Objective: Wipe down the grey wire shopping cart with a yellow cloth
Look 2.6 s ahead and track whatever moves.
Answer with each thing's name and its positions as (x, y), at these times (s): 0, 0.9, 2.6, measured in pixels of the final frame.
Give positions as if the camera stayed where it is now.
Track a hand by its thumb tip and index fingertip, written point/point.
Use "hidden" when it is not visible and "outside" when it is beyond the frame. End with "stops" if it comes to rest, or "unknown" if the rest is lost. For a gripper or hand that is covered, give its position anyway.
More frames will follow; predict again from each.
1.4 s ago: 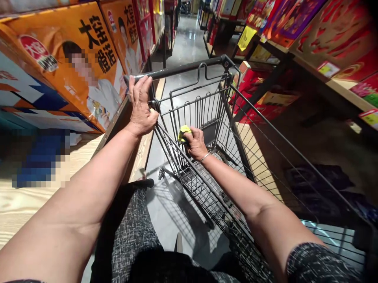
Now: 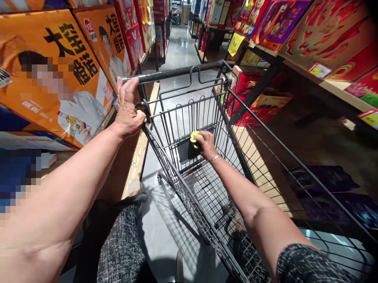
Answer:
yellow cloth: (195, 139) (217, 137) (181, 161)
left hand: (150, 109)/(137, 81) (151, 109)/(142, 80) (177, 124)/(181, 107)
right hand: (199, 147)/(192, 138) (221, 140)/(218, 134) (177, 165)/(177, 157)

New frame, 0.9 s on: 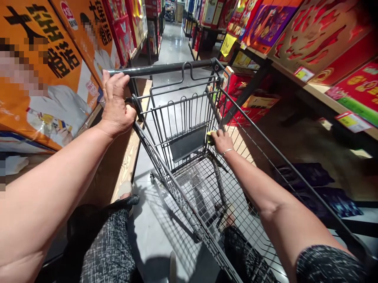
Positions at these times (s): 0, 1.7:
yellow cloth: (210, 138) (174, 162)
left hand: (141, 108)/(130, 76) (169, 124)/(173, 106)
right hand: (214, 140)/(210, 134) (169, 166)/(169, 158)

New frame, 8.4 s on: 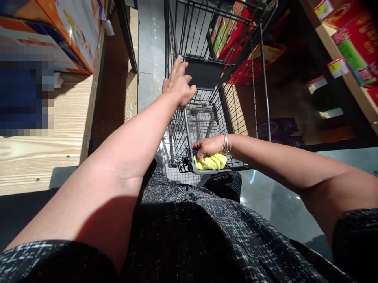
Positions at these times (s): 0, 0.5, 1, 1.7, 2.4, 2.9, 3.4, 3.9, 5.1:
grey wire shopping cart: (213, 90) (214, 88) (219, 92) (223, 108) (222, 104) (251, 103) (264, 112) (272, 107) (275, 117)
yellow cloth: (210, 162) (196, 167) (206, 154) (226, 161) (276, 112) (217, 94) (238, 77) (220, 75) (212, 102)
left hand: (199, 89)/(197, 80) (202, 93)/(202, 88) (199, 92)/(197, 90) (217, 100)/(202, 104) (172, 91)/(171, 47) (160, 98)/(156, 91) (177, 104)/(182, 95) (214, 81)/(228, 34) (206, 84)/(202, 7)
right hand: (199, 162)/(188, 158) (193, 159)/(191, 155) (208, 156)/(200, 143) (230, 171)/(226, 165) (278, 109)/(285, 98) (225, 103)/(228, 80) (246, 80)/(255, 73) (231, 56)/(219, 55) (196, 116)/(205, 76)

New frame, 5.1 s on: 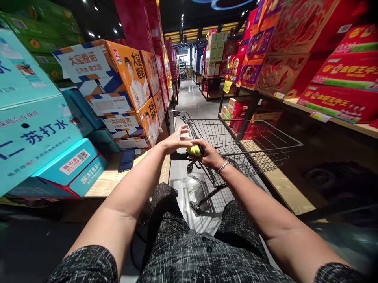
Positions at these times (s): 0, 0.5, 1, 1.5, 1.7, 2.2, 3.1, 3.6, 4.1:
grey wire shopping cart: (233, 153) (228, 153) (229, 151) (228, 149) (229, 148) (227, 147) (224, 147) (223, 145) (221, 142)
yellow cloth: (196, 150) (184, 159) (193, 159) (207, 156) (195, 152) (232, 151) (203, 163) (207, 163) (211, 164)
left hand: (190, 144)/(188, 126) (164, 141)/(184, 142) (167, 142)/(183, 154) (179, 148)/(187, 143) (188, 155)/(193, 139) (190, 157)/(192, 144) (184, 154)/(192, 148) (188, 151)/(189, 148) (201, 154)/(197, 151)
right hand: (190, 156)/(190, 142) (178, 166)/(176, 157) (190, 167)/(184, 167) (205, 161)/(198, 153) (197, 154)/(191, 143) (235, 152)/(228, 147) (202, 171)/(194, 169) (211, 164)/(204, 158) (211, 171)/(205, 167)

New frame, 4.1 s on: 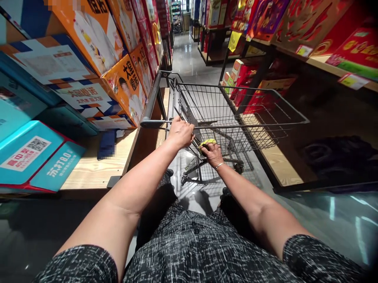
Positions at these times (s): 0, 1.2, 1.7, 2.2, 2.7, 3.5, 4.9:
grey wire shopping cart: (221, 120) (215, 124) (219, 123) (220, 118) (217, 117) (217, 113) (212, 112)
yellow cloth: (207, 145) (214, 130) (234, 129) (219, 145) (229, 133) (238, 138) (229, 139)
left hand: (195, 135)/(190, 132) (190, 138)/(186, 133) (200, 142)/(203, 125) (197, 140)/(203, 128) (193, 131)/(199, 123) (196, 115)/(195, 116) (224, 120)/(221, 124)
right hand: (206, 152)/(199, 148) (215, 133)/(211, 123) (235, 134)/(235, 120) (217, 152)/(211, 147) (230, 140)/(225, 130) (240, 144)/(235, 134) (226, 148)/(220, 141)

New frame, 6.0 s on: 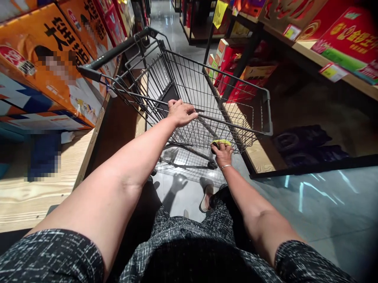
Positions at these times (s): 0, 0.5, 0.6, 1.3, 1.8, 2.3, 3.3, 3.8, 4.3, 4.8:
grey wire shopping cart: (192, 102) (191, 100) (190, 100) (190, 100) (195, 95) (195, 92) (188, 91) (188, 90) (191, 88) (184, 94)
yellow cloth: (221, 144) (246, 134) (265, 128) (249, 129) (246, 127) (220, 149) (240, 137) (231, 119) (240, 126) (214, 139)
left hand: (199, 114)/(194, 116) (195, 109)/(190, 116) (194, 109)/(190, 116) (198, 110)/(193, 114) (215, 120)/(215, 112) (214, 117)/(219, 114) (209, 119)/(214, 116) (209, 119)/(213, 115) (211, 120)/(211, 113) (190, 112)/(185, 113)
right hand: (217, 151)/(211, 146) (247, 140)/(247, 127) (253, 138)/(257, 122) (250, 135)/(245, 123) (243, 138)/(240, 122) (216, 156)/(210, 152) (236, 148)/(234, 132) (237, 126)/(231, 115) (241, 129)/(238, 125) (211, 148)/(203, 141)

